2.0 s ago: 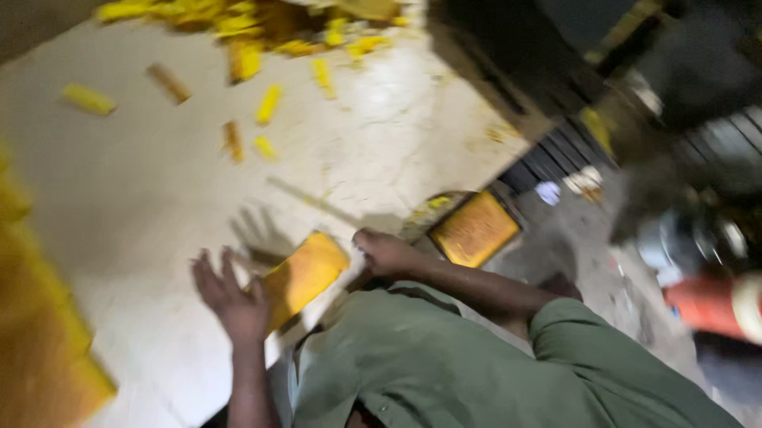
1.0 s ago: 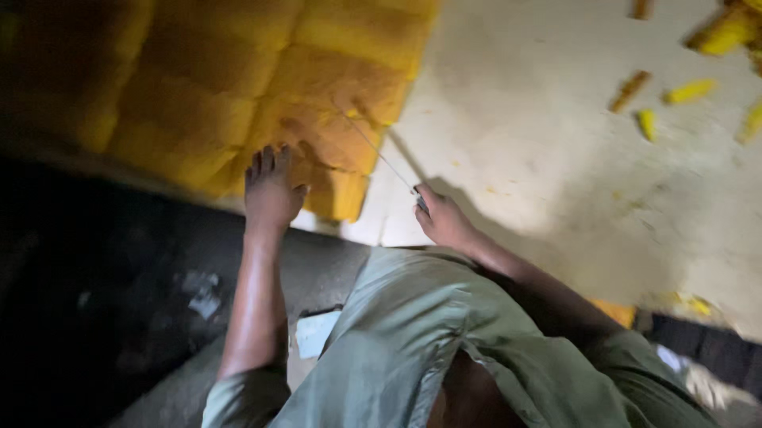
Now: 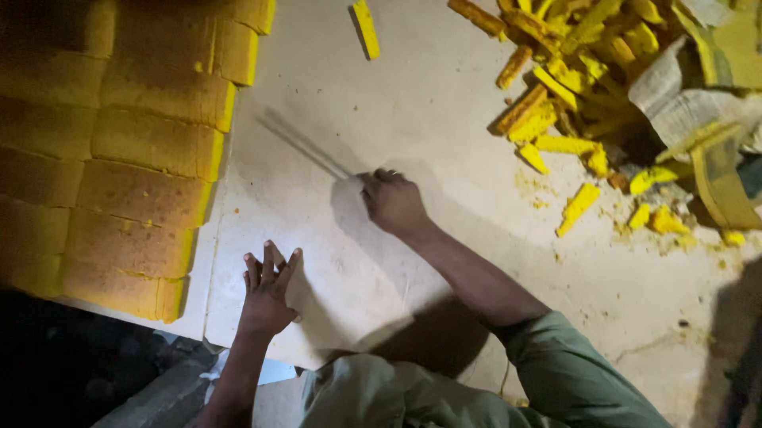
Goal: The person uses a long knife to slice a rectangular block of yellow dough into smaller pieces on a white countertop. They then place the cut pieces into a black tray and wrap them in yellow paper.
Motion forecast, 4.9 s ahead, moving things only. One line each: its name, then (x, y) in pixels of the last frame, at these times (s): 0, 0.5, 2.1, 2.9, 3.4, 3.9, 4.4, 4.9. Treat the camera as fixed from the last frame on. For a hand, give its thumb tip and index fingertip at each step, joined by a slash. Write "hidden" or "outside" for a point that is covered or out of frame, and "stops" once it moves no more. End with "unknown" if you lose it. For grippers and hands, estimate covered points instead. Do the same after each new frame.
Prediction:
long knife with riveted black handle: (324, 159) (465, 152) outside outside outside outside outside outside
black baking tray: (545, 406) (545, 406) (545, 406) outside outside outside outside outside
whole yellow sheet cake: (537, 405) (537, 405) (537, 405) outside outside outside outside outside
left hand: (298, 320)/(299, 250) (294, 315)/(294, 248) outside unknown
right hand: (374, 185)/(373, 177) (491, 227)/(495, 222) outside outside outside outside outside outside

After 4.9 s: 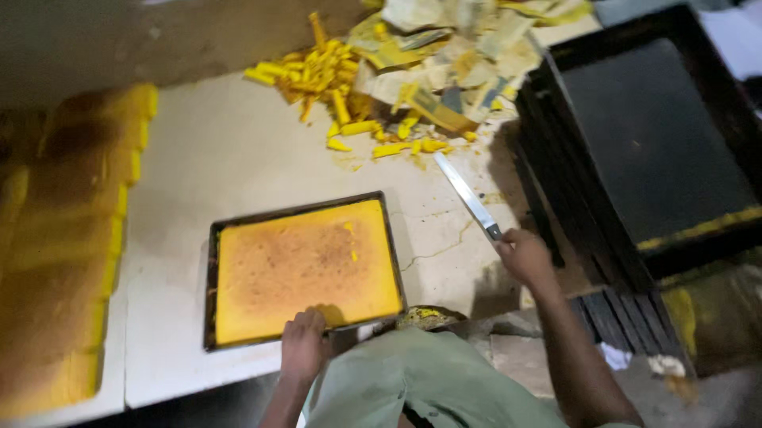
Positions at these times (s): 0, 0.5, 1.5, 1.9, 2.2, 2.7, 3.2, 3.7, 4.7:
long knife with riveted black handle: (473, 204) (550, 201) stops
long dark-handled knife: (532, 204) (532, 204) (330, 248) (377, 230) (434, 213) (439, 251) (471, 276) (450, 317) (527, 336)
black baking tray: (304, 271) (325, 299) (305, 298) (316, 294) (323, 291) (327, 302) (349, 293) (359, 298) (379, 276)
whole yellow sheet cake: (305, 271) (323, 298) (313, 297) (321, 292) (328, 290) (325, 301) (344, 291) (349, 301) (373, 284)
left hand: (325, 336)/(323, 323) (345, 341)/(341, 325) (261, 269)/(246, 261) (256, 259)/(249, 254) (266, 265)/(257, 259) (286, 292)/(268, 276) (293, 280)/(294, 272) (295, 323)/(280, 306) (300, 306)/(290, 301)
right hand: (499, 241)/(505, 238) (557, 253)/(562, 244) (342, 240)/(312, 231) (361, 231)/(334, 232) (428, 222)/(421, 222) (468, 271)/(451, 243) (494, 295)/(480, 268) (459, 328)/(422, 308) (515, 335)/(507, 329)

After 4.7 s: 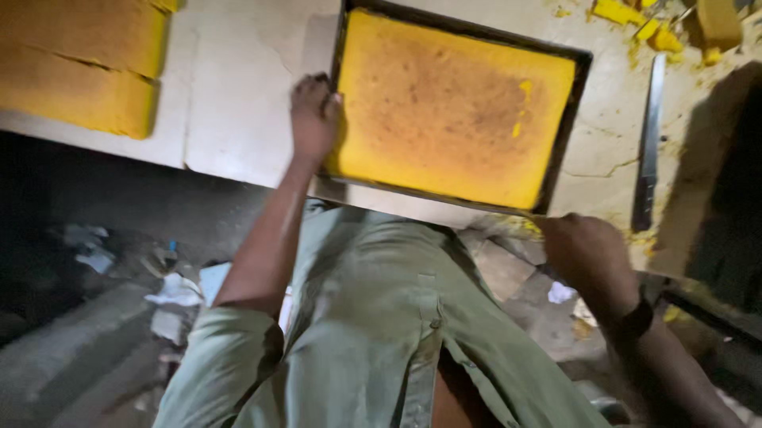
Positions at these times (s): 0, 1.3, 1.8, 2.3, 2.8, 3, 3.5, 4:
long dark-handled knife: (571, 244) (327, 161) (336, 157) (596, 128) (740, 131) stops
black baking tray: (450, 109) (424, 103) (418, 94) (410, 98) (439, 108) (446, 115) (431, 104) (434, 97)
whole yellow sheet cake: (450, 109) (421, 99) (415, 90) (410, 97) (442, 108) (448, 115) hidden hidden
left hand: (337, 101)/(329, 89) (325, 34)/(324, 27) (322, 17)/(322, 11) (303, 0)/outside (331, 50)/(322, 68) (336, 35)/(324, 56) (289, 139)/(297, 112) (325, 69)/(325, 48)
right hand: (553, 238)/(544, 229) (314, 85)/(314, 61) (352, 178)/(345, 147) (577, 143)/(591, 120) (558, 88)/(566, 93) (569, 77)/(569, 87) (533, 197)/(536, 186) (546, 140)/(548, 135)

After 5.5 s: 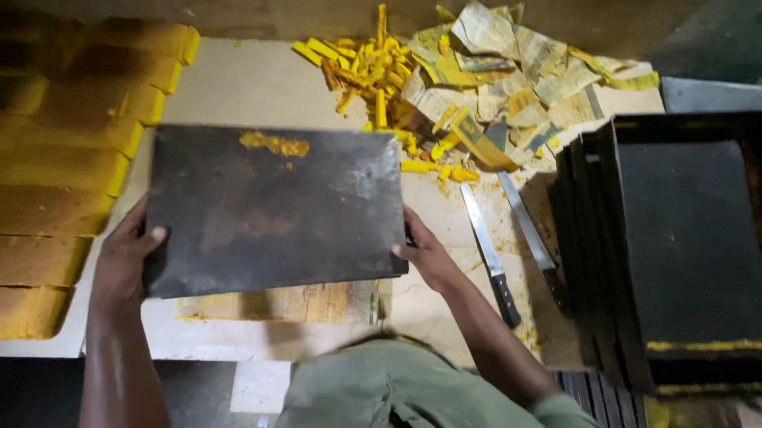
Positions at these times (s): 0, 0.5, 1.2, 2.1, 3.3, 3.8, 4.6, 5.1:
black baking tray: (276, 209) (372, 238) (576, 165) (684, 225) hidden hidden hidden hidden
stained newspaper liner: (280, 304) (280, 304) (280, 304) (280, 304) (296, 252) (302, 244) (284, 236) (329, 254)
left hand: (164, 233)/(160, 201) (258, 297)/(258, 270) (309, 181)/(314, 159) (335, 255)/(337, 237) (228, 192)/(230, 190) (249, 228)/(254, 225) (255, 242)/(253, 235) (251, 199)/(245, 196)
right hand: (395, 248)/(398, 208) (479, 265)/(483, 227) (621, 295)/(655, 280) (565, 168)/(623, 138) (381, 276)/(394, 271) (377, 266)/(399, 262) (429, 237)/(413, 213) (407, 246)/(411, 231)

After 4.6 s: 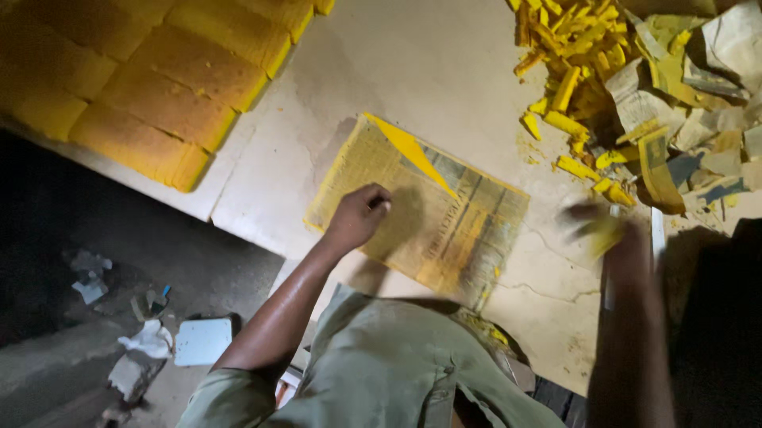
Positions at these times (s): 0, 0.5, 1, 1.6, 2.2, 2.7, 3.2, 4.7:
stained newspaper liner: (417, 214) (441, 242) (439, 236) (439, 231) (497, 214) (477, 211) (471, 206) (368, 229)
left hand: (387, 209)/(387, 201) (380, 156)/(375, 151) (383, 197)/(385, 192) (451, 308)/(448, 302) (409, 201)/(408, 189) (373, 159)/(378, 138) (400, 187)/(400, 151) (358, 230)/(363, 227)
right hand: (576, 276)/(566, 244) (522, 264)/(533, 251) (489, 254)/(490, 249) (424, 304)/(422, 270) outside (517, 277)/(524, 282) (516, 241)/(516, 249) (390, 252)/(387, 238)

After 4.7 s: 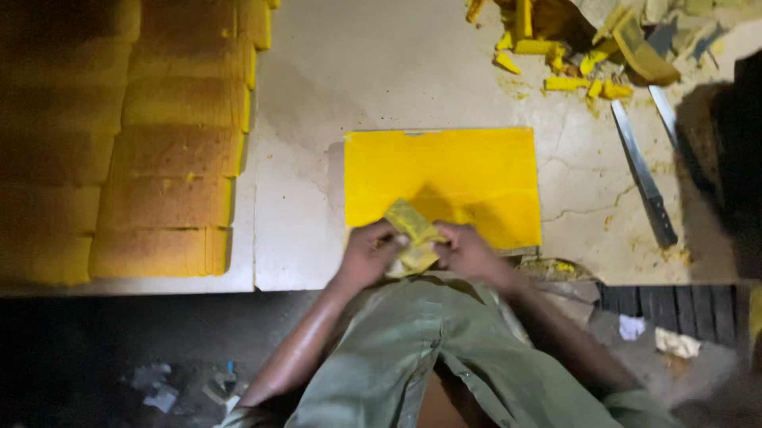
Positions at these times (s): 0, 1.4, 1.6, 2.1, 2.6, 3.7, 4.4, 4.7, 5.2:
left hand: (398, 241)/(401, 236) (397, 92)/(403, 89) (443, 91)/(454, 79) (500, 127)/(495, 125) (575, 56)/(587, 26) (446, 289)/(454, 264) (218, 319)/(219, 330) (408, 283)/(412, 274) (340, 217)/(336, 212)
right hand: (434, 249)/(426, 237) (530, 167)/(545, 159) (529, 163)/(545, 156) (522, 167)/(538, 160) (519, 182)/(531, 174) (517, 316)/(518, 311) (511, 270)/(511, 263) (418, 298)/(401, 266) (662, 196)/(665, 189)

